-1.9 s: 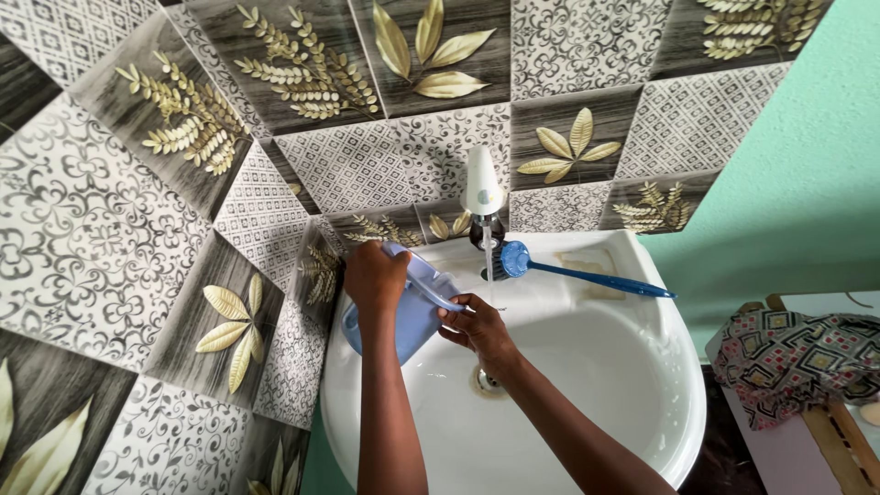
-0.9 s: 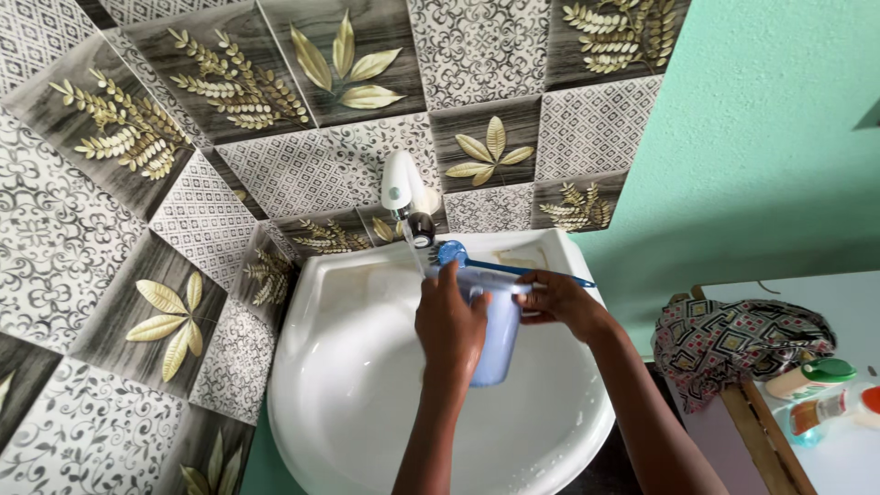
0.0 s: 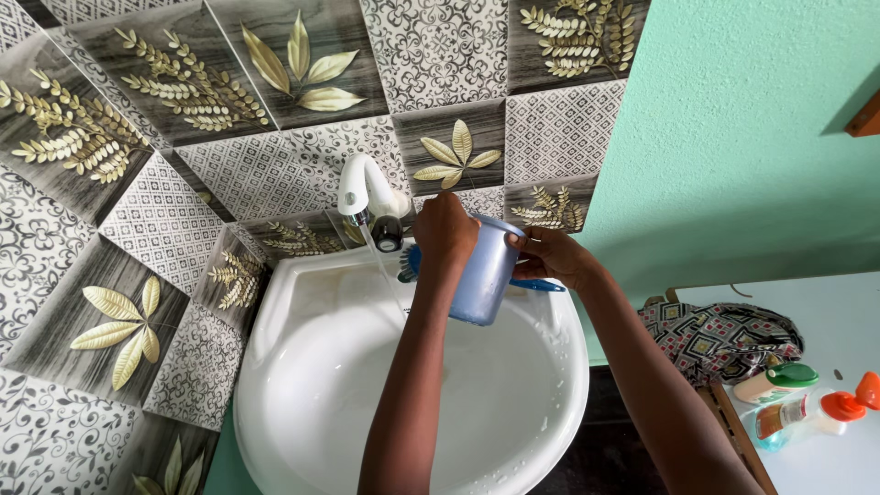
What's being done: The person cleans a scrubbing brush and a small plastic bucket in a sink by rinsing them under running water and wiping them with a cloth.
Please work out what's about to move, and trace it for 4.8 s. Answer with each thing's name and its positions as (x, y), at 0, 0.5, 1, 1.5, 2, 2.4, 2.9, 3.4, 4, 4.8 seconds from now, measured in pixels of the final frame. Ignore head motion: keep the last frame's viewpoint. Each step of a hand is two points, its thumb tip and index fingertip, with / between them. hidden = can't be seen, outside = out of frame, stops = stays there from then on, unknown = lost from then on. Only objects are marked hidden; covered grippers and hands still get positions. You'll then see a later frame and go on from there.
small blue plastic bucket: (481, 271) (491, 274) (496, 287) (491, 313) (481, 371) (476, 368) (357, 368) (322, 378) (348, 390) (397, 314)
left hand: (476, 221)/(457, 217) (485, 225)/(470, 220) (495, 233)/(482, 224) (489, 266)/(469, 246) (467, 383)/(433, 356) (443, 397)/(432, 394) (345, 410)/(322, 403) (359, 417)/(333, 411) (347, 409)/(339, 411) (367, 295)/(358, 298)
right hand: (511, 235)/(508, 245) (522, 242)/(521, 256) (531, 253)/(530, 270) (527, 278)/(529, 284) (497, 369)/(507, 337) (458, 372)/(458, 333) (350, 384)/(341, 347) (333, 390)/(307, 373) (388, 386)/(365, 371) (434, 333)/(431, 311)

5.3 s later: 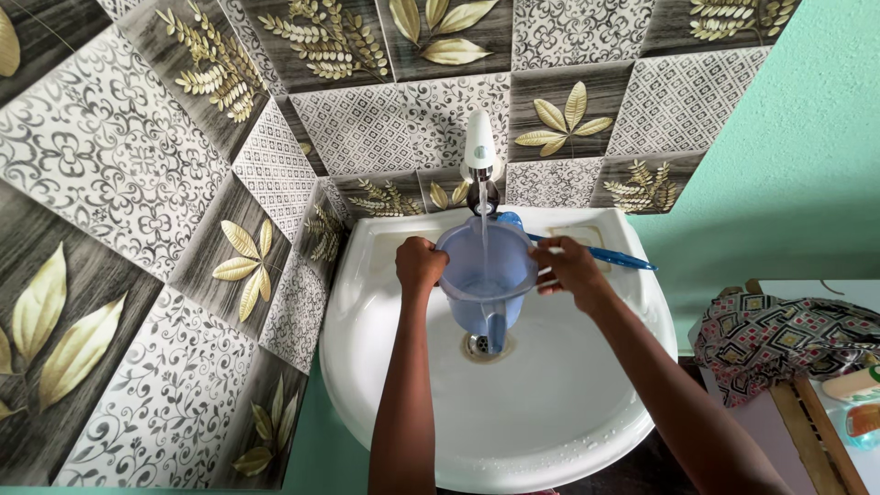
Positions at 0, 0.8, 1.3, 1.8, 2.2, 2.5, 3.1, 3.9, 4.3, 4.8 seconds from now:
small blue plastic bucket: (487, 275) (492, 307) (469, 331) (434, 356) (445, 368) (465, 373) (555, 360) (582, 285) (564, 258) (522, 244)
left hand: (440, 259)/(440, 261) (473, 280)/(471, 251) (425, 310)/(429, 297) (396, 366)/(381, 351) (411, 394)/(396, 380) (432, 415)/(415, 401) (527, 415)/(512, 394) (582, 339)/(566, 328) (574, 314)/(557, 306) (518, 300)/(500, 299)
right hand: (534, 252)/(539, 249) (523, 289)/(523, 268) (512, 317)/(550, 281) (479, 348)/(470, 319) (487, 359)/(463, 324) (508, 363)/(482, 334) (595, 346)/(567, 325) (614, 257)/(587, 242) (604, 226)/(573, 214) (565, 217)/(534, 197)

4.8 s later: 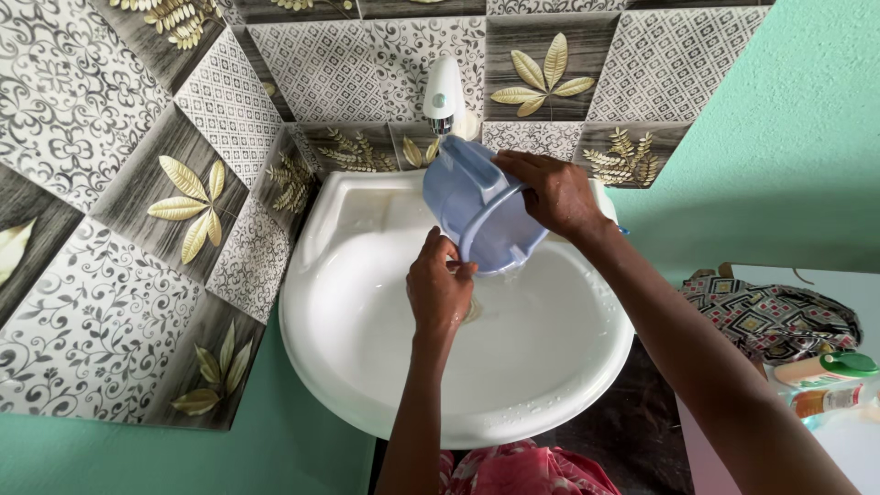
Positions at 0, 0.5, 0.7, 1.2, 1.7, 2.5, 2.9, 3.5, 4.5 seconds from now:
small blue plastic bucket: (481, 206) (431, 250) (394, 261) (335, 191) (365, 234) (454, 309) (455, 297) stops
left hand: (474, 264)/(455, 262) (402, 304)/(388, 298) (369, 320)/(358, 311) (319, 265)/(303, 258) (348, 312)/(341, 309) (427, 288)/(400, 276) (435, 290)/(406, 272) (429, 292)/(414, 271) (426, 291)/(414, 268)
right hand: (528, 181)/(496, 157) (481, 238)/(449, 215) (446, 254)/(415, 227) (400, 201)/(361, 168) (433, 253)/(396, 222) (493, 288)/(500, 291) (489, 302)/(487, 313) (484, 305)/(487, 310) (478, 311)/(482, 315)

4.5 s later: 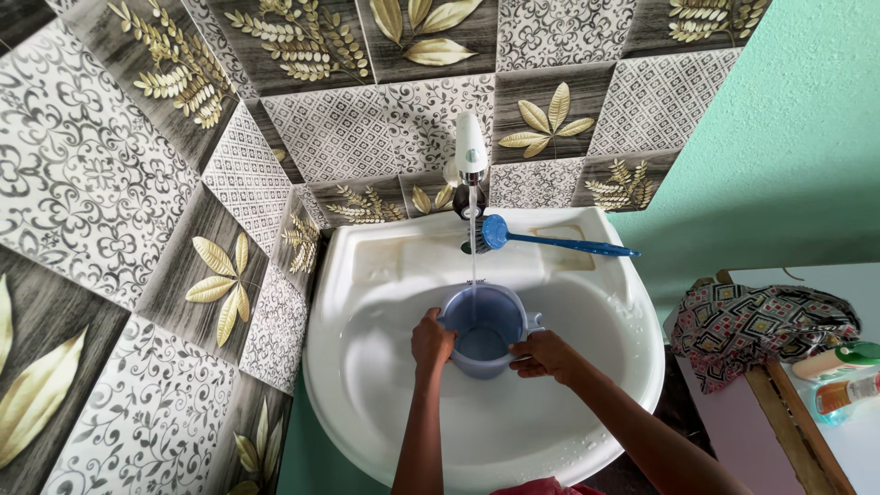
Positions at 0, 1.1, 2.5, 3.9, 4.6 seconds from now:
left hand: (456, 333)/(439, 311) (485, 198)/(457, 209) (480, 194)/(461, 217) (474, 194)/(468, 211) (475, 191)/(467, 210)
right hand: (511, 347)/(514, 350) (510, 350)/(532, 378) (485, 192)/(483, 201) stops

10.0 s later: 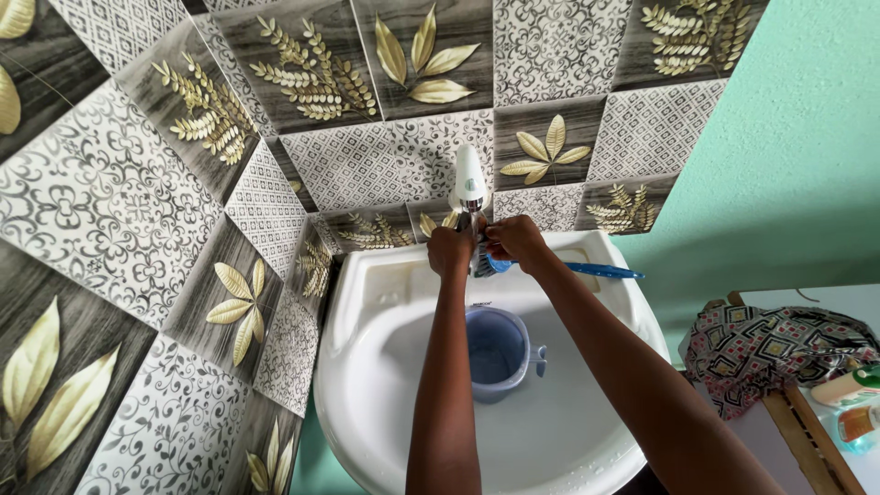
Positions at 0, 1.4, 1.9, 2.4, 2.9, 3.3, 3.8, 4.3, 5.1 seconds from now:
patterned cloth: (775, 351) (775, 351) (775, 351) (775, 351) (775, 351) (775, 351) (775, 351) (782, 347) (754, 290)
left hand: (485, 218)/(458, 241) (470, 285)/(483, 287) (482, 312)/(478, 329) (484, 330)/(478, 325) (535, 309)/(496, 292) (662, 271)/(632, 248) (766, 315)/(737, 287) (782, 359)/(771, 320) (797, 336)/(730, 279)
right hand: (489, 231)/(485, 234) (479, 293)/(475, 297) (487, 324)/(491, 326) (497, 337)/(496, 322) (536, 313)/(549, 273) (658, 277)/(678, 248) (782, 315)/(787, 302) (779, 329)/(795, 322) (772, 267)/(787, 245)

